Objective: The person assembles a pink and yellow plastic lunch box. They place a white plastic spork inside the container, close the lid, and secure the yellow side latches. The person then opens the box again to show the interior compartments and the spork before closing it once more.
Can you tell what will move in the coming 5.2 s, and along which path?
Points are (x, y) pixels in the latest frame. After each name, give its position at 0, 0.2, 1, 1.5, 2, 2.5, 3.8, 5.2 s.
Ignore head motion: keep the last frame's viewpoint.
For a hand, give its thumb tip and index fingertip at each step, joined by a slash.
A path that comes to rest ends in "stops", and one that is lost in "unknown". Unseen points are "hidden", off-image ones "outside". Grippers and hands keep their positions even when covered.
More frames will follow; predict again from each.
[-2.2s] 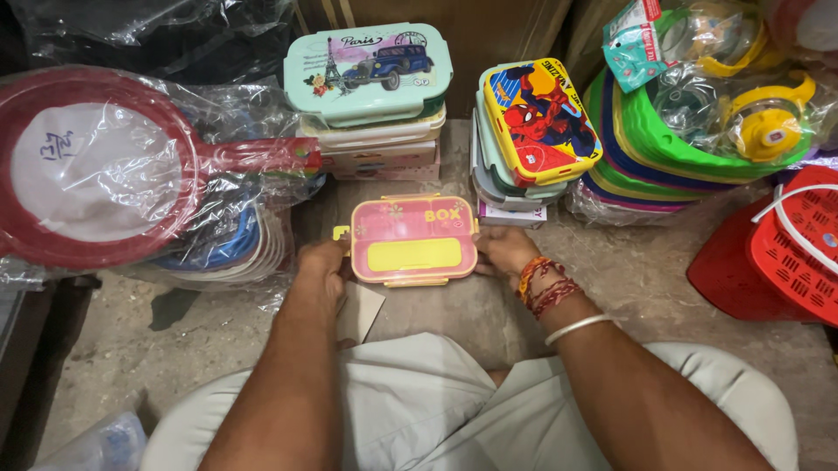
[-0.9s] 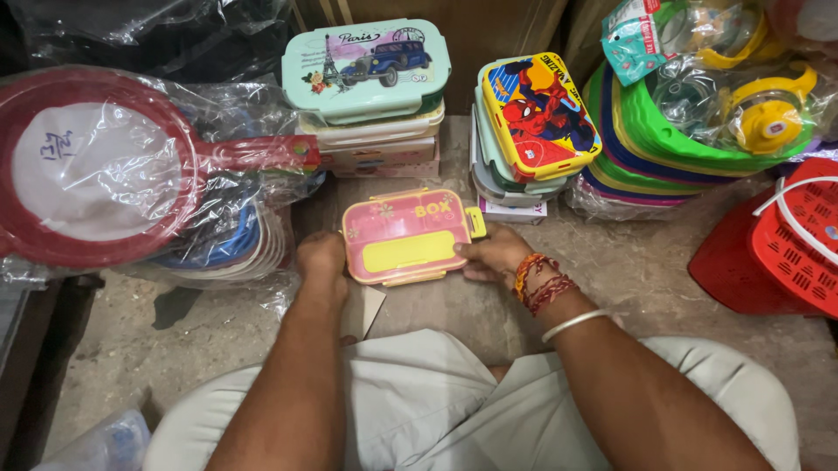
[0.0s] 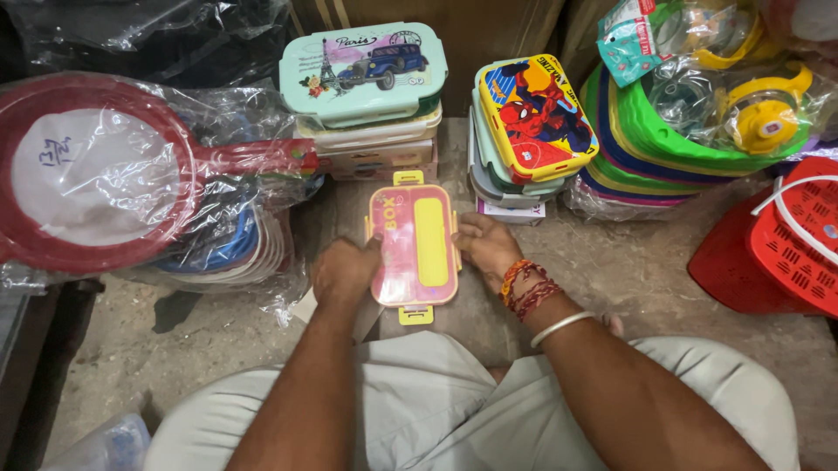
clear lunch box lid with yellow latches: (412, 245) (412, 244) (413, 244) (409, 238) (410, 217) (381, 186) (390, 166) (400, 172)
pink compartment lunch box base: (412, 247) (411, 246) (413, 245) (412, 245) (400, 274) stops
left hand: (380, 238)/(357, 252) (372, 238)/(376, 238) (368, 239)/(354, 236) (358, 223)/(359, 229) (362, 208)/(359, 212) (281, 170)/(351, 157) (299, 154)/(351, 145) (294, 164)/(360, 153)
right hand: (454, 236)/(459, 218) (451, 237)/(451, 228) (456, 235)/(454, 237) (458, 227)/(460, 228) (446, 213)/(437, 197) (407, 248)/(394, 224) (417, 196)/(431, 164) (319, 243)/(343, 155)

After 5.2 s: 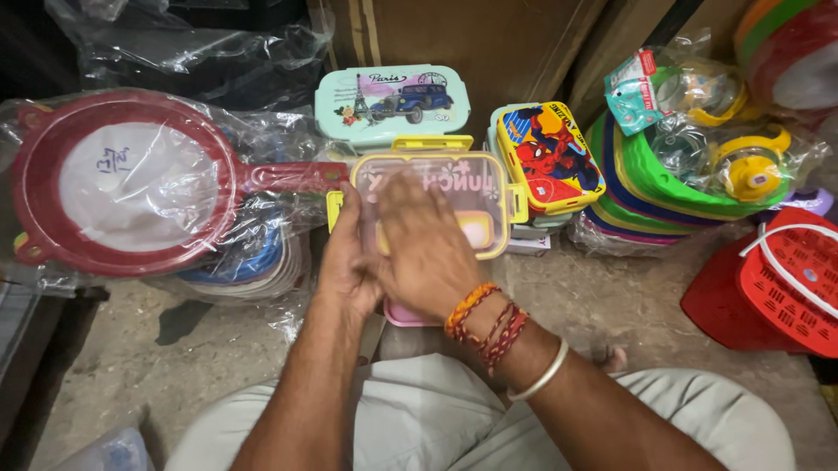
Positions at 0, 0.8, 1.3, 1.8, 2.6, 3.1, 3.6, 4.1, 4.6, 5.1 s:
clear lunch box lid with yellow latches: (435, 203) (432, 199) (444, 209) (441, 219) (439, 234) (448, 240) (445, 229) (441, 233) (440, 255) (453, 267)
left hand: (342, 189)/(397, 184) (326, 191)/(345, 173) (363, 195)/(366, 175) (361, 188)/(382, 204) (382, 199)/(406, 204) (382, 202)/(408, 209) (370, 197)/(391, 200) (382, 206)/(359, 191) (427, 235)/(430, 212) (435, 245)/(435, 208)
right hand: (358, 262)/(387, 185) (509, 192)/(508, 177) (520, 193)/(517, 179) (512, 196)/(506, 184) (421, 232)/(445, 164) (422, 247)/(467, 172) (453, 224)/(498, 157) (507, 191)/(499, 177) (445, 233)/(446, 185) (431, 241)/(422, 194)

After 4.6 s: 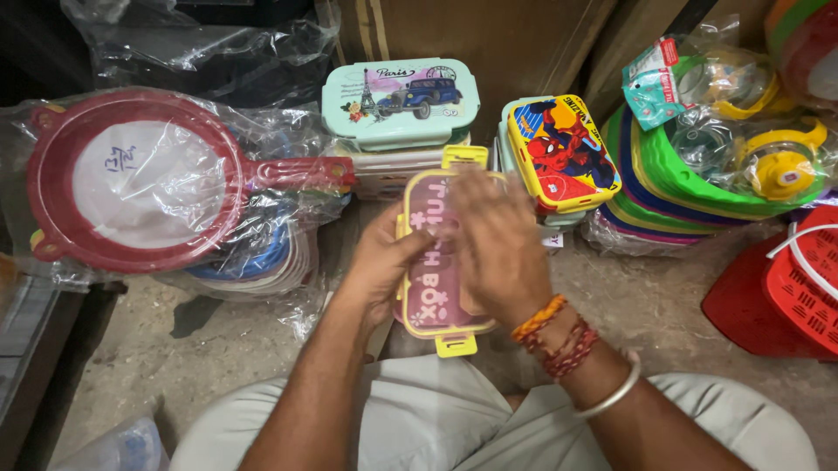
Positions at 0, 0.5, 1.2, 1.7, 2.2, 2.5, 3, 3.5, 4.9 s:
clear lunch box lid with yellow latches: (448, 253) (461, 266) (460, 263) (454, 253) (438, 234) (432, 225) (447, 244) (456, 264) (460, 243)
left hand: (435, 232)/(439, 208) (443, 242)/(444, 204) (443, 238)/(443, 203) (437, 232)/(438, 199) (414, 218)/(409, 187) (392, 209)/(391, 178) (401, 206)/(363, 183) (388, 197)/(411, 216) (387, 195)/(399, 203)
right hand: (453, 231)/(454, 180) (439, 238)/(428, 190) (446, 244)/(422, 201) (480, 211)/(479, 175) (456, 222)/(490, 167) (493, 202)/(484, 197) (497, 199)/(495, 187) (496, 207)/(490, 188) (431, 250)/(446, 193)

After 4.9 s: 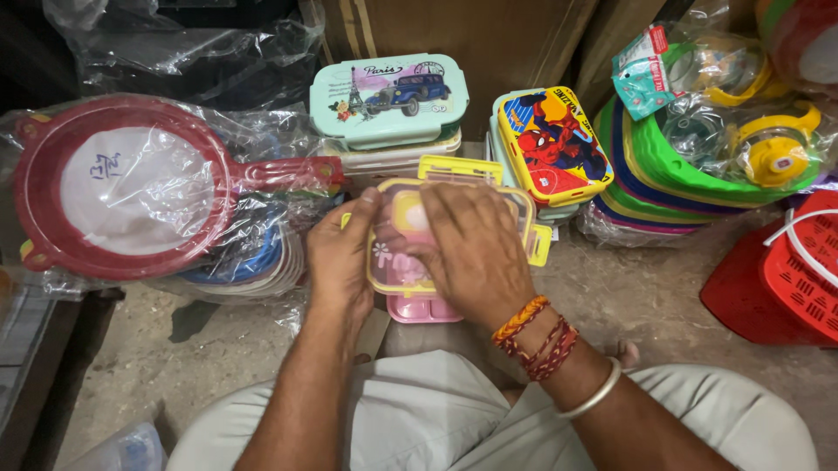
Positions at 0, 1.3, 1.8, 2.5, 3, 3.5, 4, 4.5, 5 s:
clear lunch box lid with yellow latches: (445, 241) (438, 242) (436, 260) (448, 273) (431, 256) (425, 237) (407, 216) (398, 207) (424, 210)
left hand: (369, 195)/(383, 202) (365, 202)/(355, 185) (394, 205)/(395, 228) (425, 232)/(424, 251) (404, 210)/(408, 239) (380, 195)/(400, 224) (350, 190)/(382, 205) (330, 189)/(374, 196) (361, 197)/(393, 194)
right hand: (415, 249)/(428, 190) (499, 188)/(493, 178) (478, 200)/(473, 187) (500, 175)/(483, 195) (434, 232)/(432, 184) (449, 230)/(461, 184) (413, 284)/(425, 238) (441, 237)/(476, 169) (463, 221)/(451, 207)

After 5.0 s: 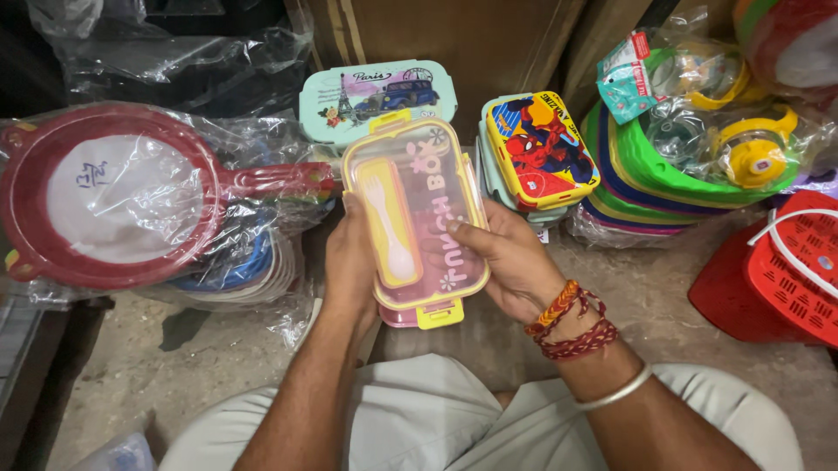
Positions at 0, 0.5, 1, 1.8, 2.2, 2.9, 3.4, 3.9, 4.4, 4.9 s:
clear lunch box lid with yellow latches: (416, 215) (407, 213) (408, 210) (406, 209) (437, 232) (432, 226) (537, 128) (533, 145) (534, 144) (537, 139)
left hand: (354, 202)/(386, 199) (311, 194)/(374, 185) (324, 198)/(365, 184) (323, 206)/(372, 192) (350, 204)/(395, 195) (337, 190)/(381, 181) (355, 187)/(395, 183) (353, 202)/(376, 211) (363, 205)/(381, 213) (366, 204)/(387, 213)
right hand: (455, 225)/(442, 212) (448, 257)/(435, 221) (408, 279)/(427, 202) (384, 268)/(430, 189) (401, 241)/(445, 158) (493, 207)/(516, 174) (604, 144)/(615, 128) (593, 155)/(601, 134) (515, 205)/(602, 155) (516, 195)/(604, 151)

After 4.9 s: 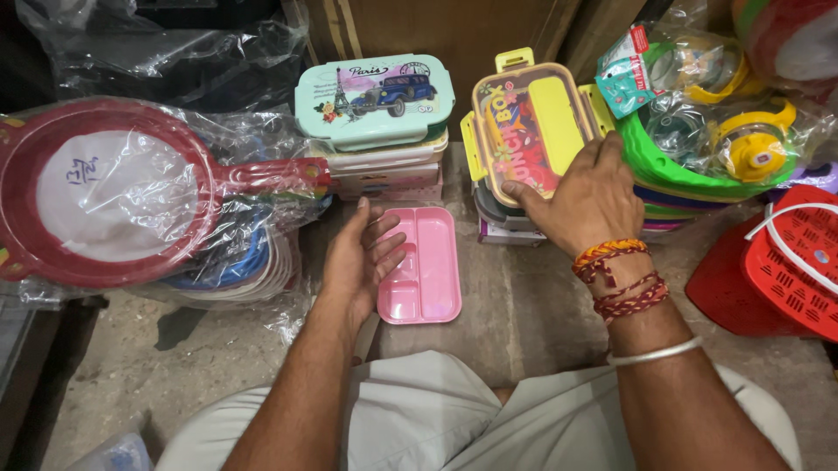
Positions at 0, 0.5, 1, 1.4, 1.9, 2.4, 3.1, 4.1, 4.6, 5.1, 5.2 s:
pink compartment lunch box base: (419, 266) (419, 266) (419, 266) (417, 271) (419, 267) (422, 265) (402, 233) (397, 235) (392, 217) (397, 223) (392, 226)
left hand: (361, 202)/(383, 211) (391, 189)/(437, 188) (446, 147)/(456, 152) (374, 198)/(392, 212) (386, 237)/(392, 255) (364, 217)/(361, 226) (339, 208)/(359, 212) (329, 203)/(350, 210) (357, 221)/(363, 205) (360, 216)/(369, 211) (361, 211)/(372, 207)
right hand: (513, 192)/(602, 147) (523, 164)/(607, 134) (533, 170)/(568, 137) (445, 231)/(437, 213) (448, 275)/(457, 256) (470, 254)/(467, 248) (461, 206)/(457, 192) (443, 287)/(450, 294) (415, 305)/(410, 305) (397, 318)/(396, 308) (408, 293)/(413, 276)

